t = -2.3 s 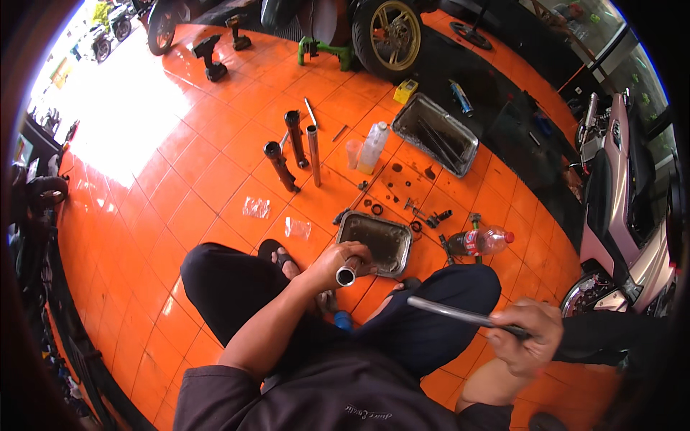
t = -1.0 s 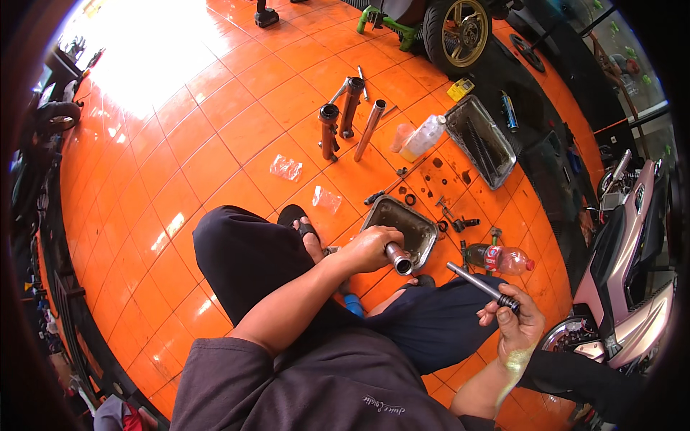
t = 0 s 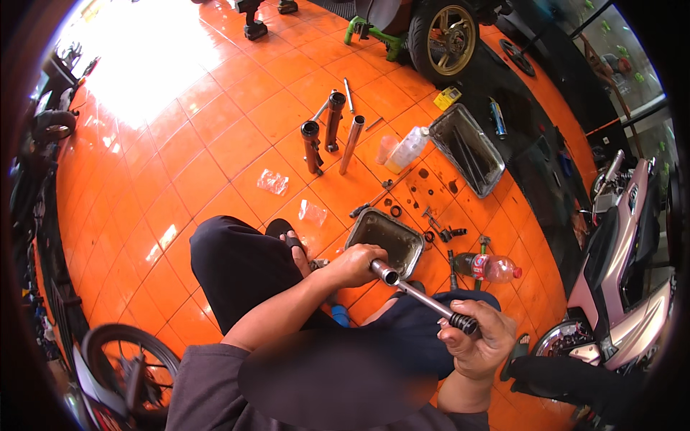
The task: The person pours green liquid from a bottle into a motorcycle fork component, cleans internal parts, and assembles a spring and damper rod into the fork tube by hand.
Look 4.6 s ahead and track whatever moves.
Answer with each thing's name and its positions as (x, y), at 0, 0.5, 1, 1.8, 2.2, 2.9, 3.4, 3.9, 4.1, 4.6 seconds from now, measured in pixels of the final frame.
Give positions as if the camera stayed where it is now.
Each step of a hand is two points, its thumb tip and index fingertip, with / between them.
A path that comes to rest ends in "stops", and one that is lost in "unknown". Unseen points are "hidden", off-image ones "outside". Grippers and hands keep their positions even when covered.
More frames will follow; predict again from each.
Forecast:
chrome fork inner tube: (382, 270) (405, 244) (399, 242) (399, 253) (396, 254) (383, 267) (352, 207) (330, 205) (343, 217) (346, 217)
metal damper rod: (433, 305) (437, 244) (425, 238) hidden hidden hidden hidden hidden hidden hidden
left hand: (386, 275)/(382, 267) (409, 256)/(406, 251) (403, 246)/(400, 237) (413, 255)/(402, 248) (414, 259)/(399, 252) (386, 276)/(381, 268) (383, 213)/(366, 227) (355, 203)/(337, 215) (366, 210)/(347, 223) (369, 204)/(354, 213)
right hand: (432, 336)/(456, 306) (442, 249)/(441, 232) (419, 245)/(422, 224) (406, 272)/(418, 254) (410, 281)/(411, 259) (395, 293)/(399, 277) (437, 226)/(438, 212) (349, 228)/(351, 217) (347, 224)/(347, 216) (353, 204)/(354, 199)

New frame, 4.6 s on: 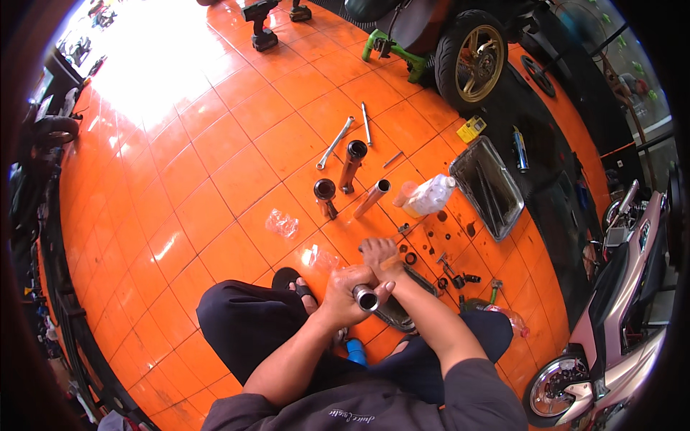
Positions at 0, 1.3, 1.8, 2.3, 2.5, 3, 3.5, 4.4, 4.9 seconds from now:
chrome fork inner tube: (364, 297) (385, 316) (393, 326) (380, 299) (387, 296) (386, 315) (385, 314) (341, 274) (376, 342)
long screwdriver with dark handle: hidden (490, 425) (440, 360) (447, 288) (455, 282) (471, 349) (448, 356) (476, 335) (370, 302)
left hand: (390, 285)/(373, 292) (409, 312)/(391, 315) (416, 326)/(395, 325) (406, 306)/(394, 305) (411, 307)/(390, 311) (413, 319)/(395, 316) (407, 319)/(393, 316) (374, 268)/(356, 284) (404, 333)/(385, 338)
right hand: (368, 253)/(369, 246) outside/(555, 430) (450, 383)/(483, 363) (458, 334)/(486, 306) (476, 319)/(498, 284) (482, 371)/(523, 350) (456, 381)/(499, 370) (495, 335)/(512, 317) (340, 304)/(344, 290)

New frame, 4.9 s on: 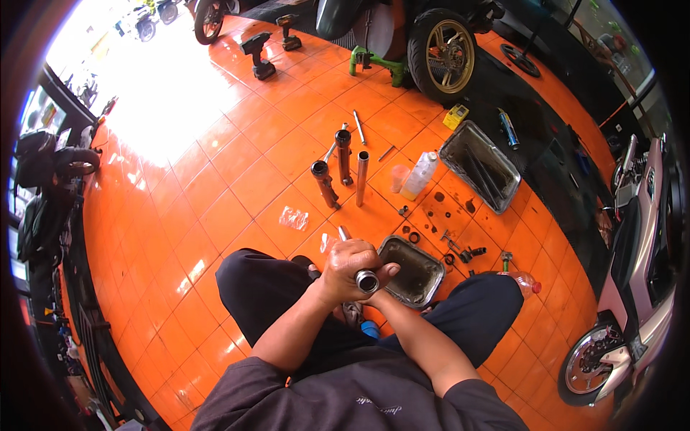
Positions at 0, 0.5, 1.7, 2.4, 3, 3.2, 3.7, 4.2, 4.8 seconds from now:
chrome fork inner tube: (363, 276) (363, 276) (453, 262) (394, 298) (384, 267) (370, 303) (360, 317) (363, 309) (403, 283)
long screwdriver with dark handle: (366, 261) (315, 256) stops
left hand: (389, 266)/(370, 270) (395, 273)/(371, 272) (389, 251)/(391, 263) (395, 309)/(399, 290) (364, 272)/(363, 250) (297, 224)/(295, 218) (306, 236)/(303, 231) (320, 233)/(317, 227) (341, 296)/(341, 289)
right hand: (345, 278)/(348, 265) (354, 271)/(365, 254) (478, 234)/(467, 246) (377, 272)/(350, 269) (358, 277)/(363, 276) (346, 300)/(351, 297) (344, 317)/(347, 311) (346, 307)/(349, 304) (401, 266)/(399, 271)

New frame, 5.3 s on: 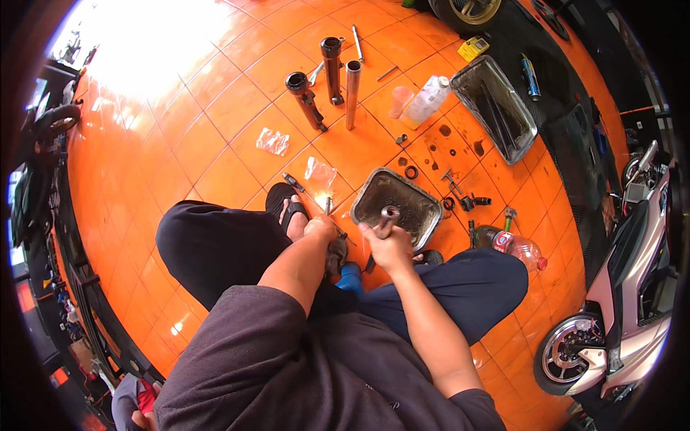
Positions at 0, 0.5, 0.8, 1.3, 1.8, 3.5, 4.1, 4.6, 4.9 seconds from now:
chrome fork inner tube: (382, 232) (350, 230) (347, 226) (359, 228) (361, 256) stops
metal damper rod: (329, 212) (312, 160) (289, 149) (298, 149) (346, 167) (383, 184) stops
left hand: (331, 229)/(323, 228) (309, 181)/(310, 188) (294, 176)/(305, 169) (322, 166)/(325, 161) (371, 179)/(369, 179) (384, 193)/(390, 191) (384, 196)/(388, 182) (382, 199)/(382, 177) (378, 200)/(382, 174)
right hand: (362, 227)/(372, 234) (334, 224)/(349, 221) (345, 230)/(351, 218) (343, 211)/(355, 203) (385, 204)/(394, 177) (408, 185)/(395, 173) (399, 186)/(391, 171) (393, 187)/(388, 169) (392, 188)/(386, 170)

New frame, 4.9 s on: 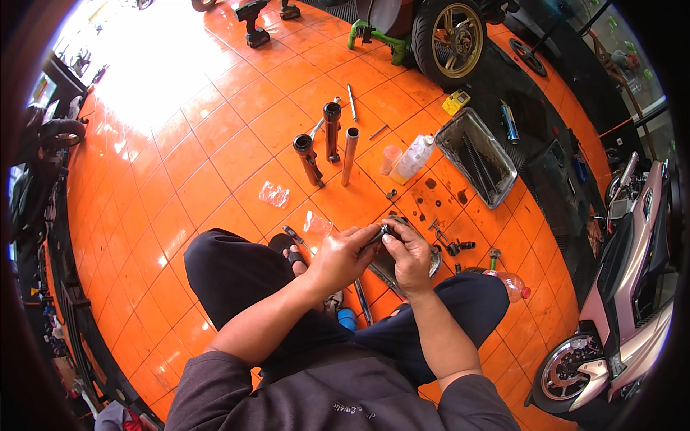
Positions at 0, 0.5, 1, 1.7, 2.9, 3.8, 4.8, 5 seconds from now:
left hand: (376, 248)/(379, 226) (376, 247)/(379, 228) (377, 243)/(376, 227) (376, 244)/(374, 230) (372, 244)/(373, 232) (370, 255)/(374, 243) (370, 247)/(372, 234) (372, 241)/(375, 232)

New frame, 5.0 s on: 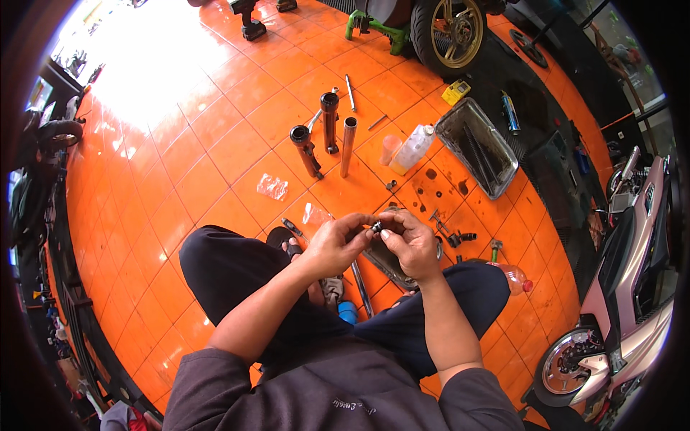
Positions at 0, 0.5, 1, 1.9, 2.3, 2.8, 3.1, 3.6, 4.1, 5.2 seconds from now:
metal damper rod: (373, 228) (370, 228) (366, 228) (311, 223) (303, 200) (294, 204) (306, 208) (371, 198) (369, 196) hidden
chrome fork inner tube: (347, 148) (347, 148) (347, 148) (347, 148) (347, 148) (347, 148) (347, 148) (347, 148) (347, 148) (430, 214)
left hand: (372, 233)/(375, 224) (370, 231)/(373, 225) (368, 225)/(370, 225) (295, 180)/(309, 178) (266, 163)/(280, 157) (253, 173)/(266, 167) (286, 185)/(299, 182) (311, 175)/(316, 171) (317, 169)/(323, 164) (306, 181)/(332, 167)
right hand: (385, 235)/(382, 219) (380, 232)/(376, 221) (376, 234)/(376, 223) (338, 276)/(336, 273) (338, 258)/(340, 253) (329, 232)/(329, 223) (311, 225)/(315, 214) (369, 202)/(374, 198) (361, 199)/(374, 193) (539, 220)/(530, 229)

